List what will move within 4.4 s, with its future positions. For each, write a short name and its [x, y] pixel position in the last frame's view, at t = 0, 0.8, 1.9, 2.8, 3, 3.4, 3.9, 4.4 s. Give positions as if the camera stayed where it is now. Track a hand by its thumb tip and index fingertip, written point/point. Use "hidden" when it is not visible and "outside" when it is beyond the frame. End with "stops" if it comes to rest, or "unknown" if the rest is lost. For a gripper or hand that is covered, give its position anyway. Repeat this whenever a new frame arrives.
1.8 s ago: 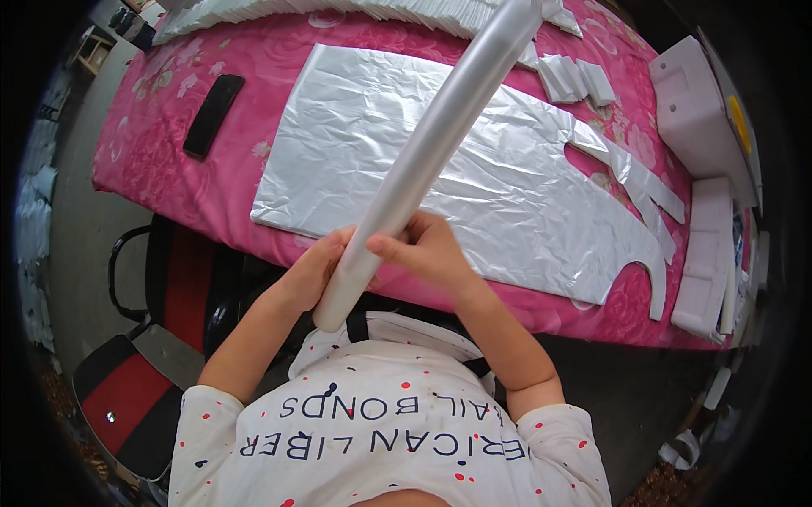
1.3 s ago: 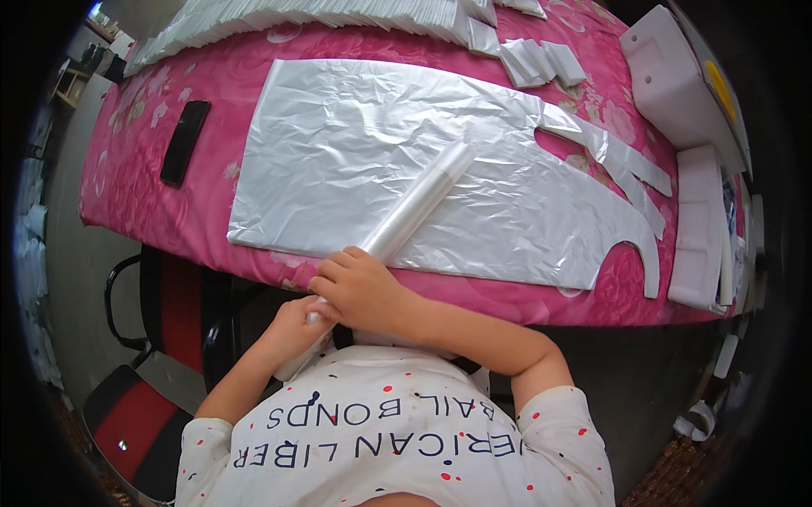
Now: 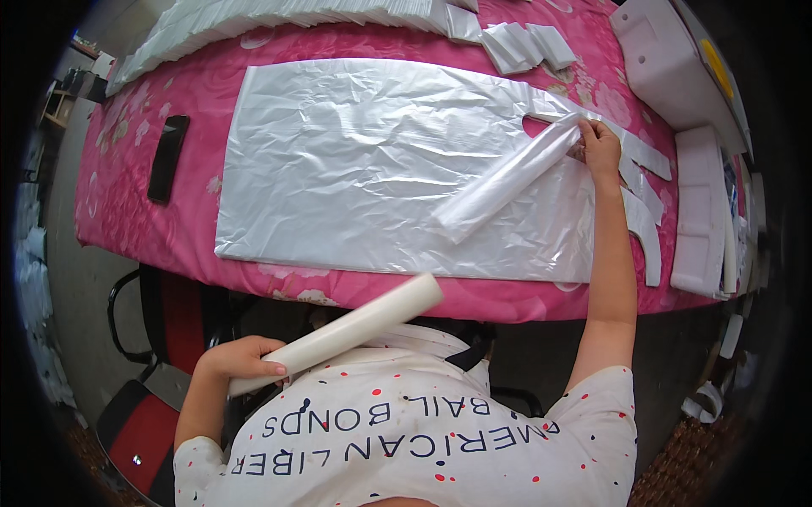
white plastic tube: [340, 335] [418, 230] [461, 240] [450, 108] stops
thin white plastic apron: [510, 177] [430, 183] [421, 190] [418, 205] [415, 237] [419, 230] [427, 188] [431, 184]
left hand: [290, 373]/[295, 362] [394, 322]/[410, 260] [392, 307]/[421, 269] [382, 310]/[405, 296] [383, 310]/[408, 292] [405, 297]/[410, 215] [425, 247]/[413, 178] [419, 230]/[420, 177]
right hand: [579, 121]/[576, 123] [473, 110]/[473, 115] [478, 256]/[472, 221] [444, 257]/[404, 230] [433, 268]/[408, 242] [438, 251]/[424, 233] [431, 195]/[444, 215] [439, 216]/[443, 177]

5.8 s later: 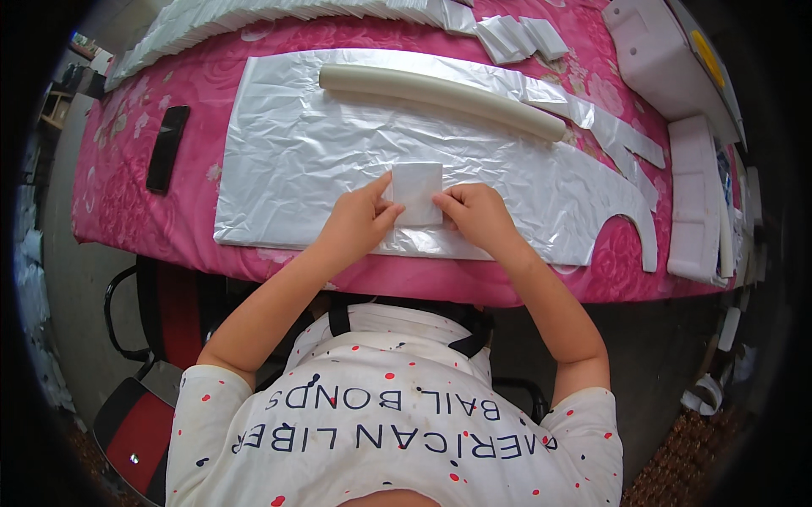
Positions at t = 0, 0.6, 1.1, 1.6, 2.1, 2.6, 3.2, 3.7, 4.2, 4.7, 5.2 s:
thin white plastic apron: [417, 194] [430, 192] [422, 194] [399, 233] [375, 274] [554, 48] [536, 50] [524, 41] hidden hidden hidden
bunch of folded white plastic aprons: [520, 39] [520, 39] [520, 39] [520, 39] [520, 39] [520, 39] [507, 44] [516, 34] [502, 33] [509, 40] [530, 62]
left hand: [397, 211]/[392, 172] [441, 230]/[426, 167] [432, 236]/[399, 160] [313, 296]/[327, 293] [357, 290]/[359, 267] [347, 278]/[348, 246] [480, 52]/[467, 50] [499, 37]/[485, 47] [492, 47]/[475, 51] [496, 45]/[472, 49] [514, 83]/[490, 53]
right hand: [437, 198]/[442, 213] [434, 192]/[443, 211] [432, 208]/[441, 171] [295, 306]/[296, 251] [403, 265]/[403, 262] [563, 44]/[567, 41] [532, 49]/[545, 49] [529, 34]/[526, 43] [495, 47]/[515, 44] [504, 47]/[515, 43] [504, 90]/[521, 63]

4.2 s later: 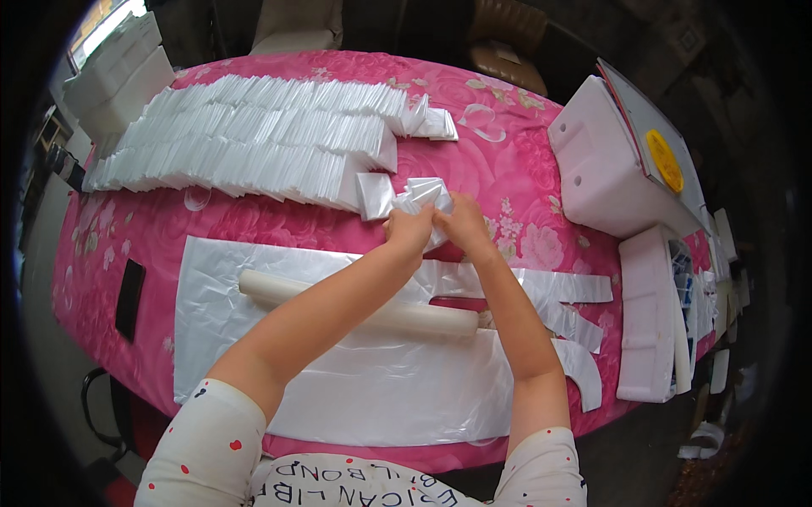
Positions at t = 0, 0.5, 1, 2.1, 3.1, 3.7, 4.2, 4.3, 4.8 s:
bunch of folded white plastic aprons: [425, 203] [429, 217] [417, 297] [361, 409] [317, 381] [321, 380] [322, 365] [318, 347] [343, 392]
small batch of folded white plastic aprons: [433, 122] [433, 122] [433, 122] [433, 122] [437, 121] [413, 110] stops
left hand: [422, 208]/[408, 211] [424, 209]/[401, 213] [415, 295]/[393, 259] [364, 411]/[355, 383] [323, 400]/[334, 382] [326, 400]/[335, 385] [330, 387]/[332, 360] [329, 375]/[321, 341] [335, 405]/[333, 369]
right hand: [424, 212]/[448, 199] [429, 215]/[446, 200] [404, 306]/[430, 261] [358, 403]/[367, 385] [456, 106]/[456, 124] [426, 98]/[438, 105] [440, 119]/[443, 121] [424, 155]/[418, 153] [329, 425]/[350, 341]

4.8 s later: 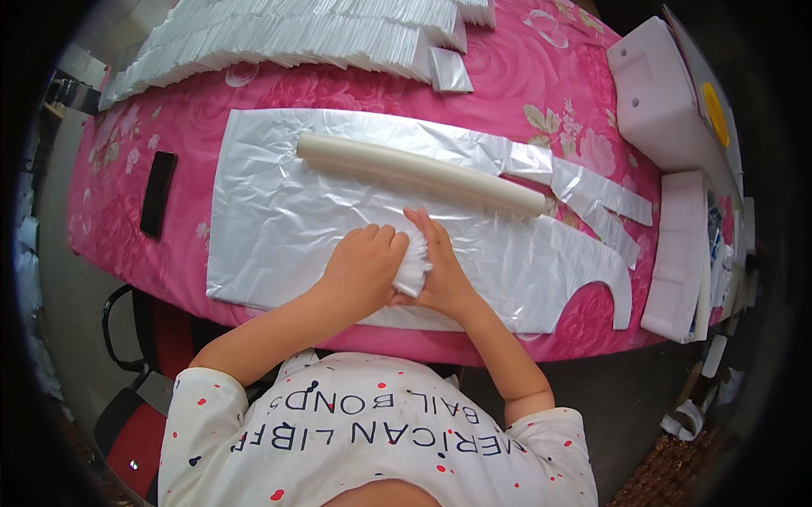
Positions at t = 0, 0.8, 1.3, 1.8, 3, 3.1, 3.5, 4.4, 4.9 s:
bunch of folded white plastic aprons: [410, 262] [419, 258] [496, 42] [476, 36] stops
folded white plastic square: [449, 70] [449, 70] [449, 70] hidden [443, 69] [443, 69] [443, 72] [434, 61] [430, 59]
left hand: [391, 283]/[395, 241] [393, 272]/[405, 216] [496, 72]/[466, 30] [475, 67]/[441, 32] [407, 109]/[420, 73] [406, 111]/[420, 74] [389, 119]/[404, 80] [395, 109]/[405, 69] [406, 96]/[426, 53]
right hand: [386, 304]/[420, 208] [445, 270]/[438, 233] [507, 51]/[500, 31] [489, 70]/[489, 51] [437, 102]/[445, 78] [437, 101]/[444, 79] [455, 81]/[455, 75] [422, 91]/[438, 60] [416, 88]/[432, 52]

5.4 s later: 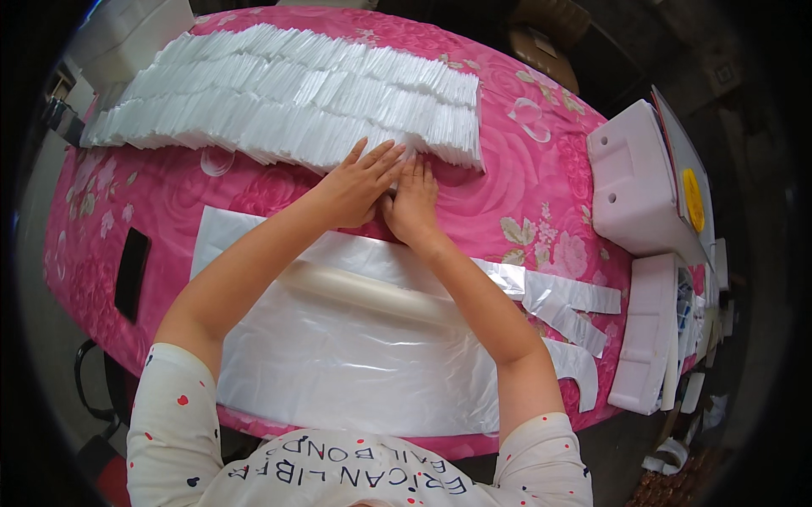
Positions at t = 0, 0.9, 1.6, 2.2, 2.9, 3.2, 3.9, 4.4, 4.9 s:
white plastic tube: [381, 295] [401, 321] [432, 379] [441, 397] [432, 380] [436, 379] [433, 387] stops
thin white plastic apron: [363, 340] [363, 340] [363, 340] [363, 340] [377, 326] [386, 362] [396, 342] [396, 331] [405, 372]
left hand: [374, 199]/[405, 159] [364, 380]/[369, 332] [430, 418]/[448, 379] [459, 422]/[471, 387] [222, 323]/[222, 310] [355, 368]/[369, 346] [413, 378]/[423, 344] stops
right hand: [382, 192]/[413, 156] [442, 383]/[454, 351] [581, 368]/[590, 355] [543, 389]/[547, 386] [413, 453]/[435, 443] [412, 453]/[425, 451] [455, 297]/[443, 299] [587, 271]/[582, 259] [570, 261]/[584, 235]

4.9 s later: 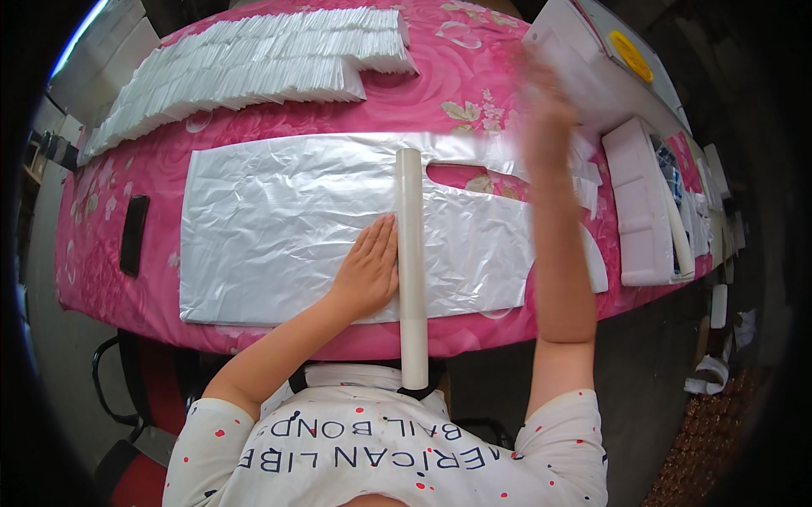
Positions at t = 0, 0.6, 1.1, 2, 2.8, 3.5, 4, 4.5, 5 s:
white plastic tube: [412, 266] [417, 264] [408, 265] [274, 268] [201, 268] [237, 265] [236, 297] [286, 302] [284, 326]
thin white plastic apron: [362, 222] [334, 220] [319, 219] [271, 246] [199, 240] [235, 222] [232, 257] [296, 260] [290, 285]
left hand: [393, 267]/[394, 225] [400, 268]/[400, 226] [370, 158]/[381, 153] [192, 250]/[204, 235] [234, 353]/[198, 319] [259, 335]/[272, 331] [255, 378]/[284, 363] [270, 331]/[289, 349] [267, 354]/[289, 370]
right hand: [498, 103]/[500, 76] [205, 280]/[202, 236] [417, 277]/[418, 242] [262, 320]/[240, 289] [198, 246]/[218, 198] [209, 248]/[234, 210] [217, 262]/[234, 217] [286, 246]/[302, 228] [342, 194]/[340, 195]

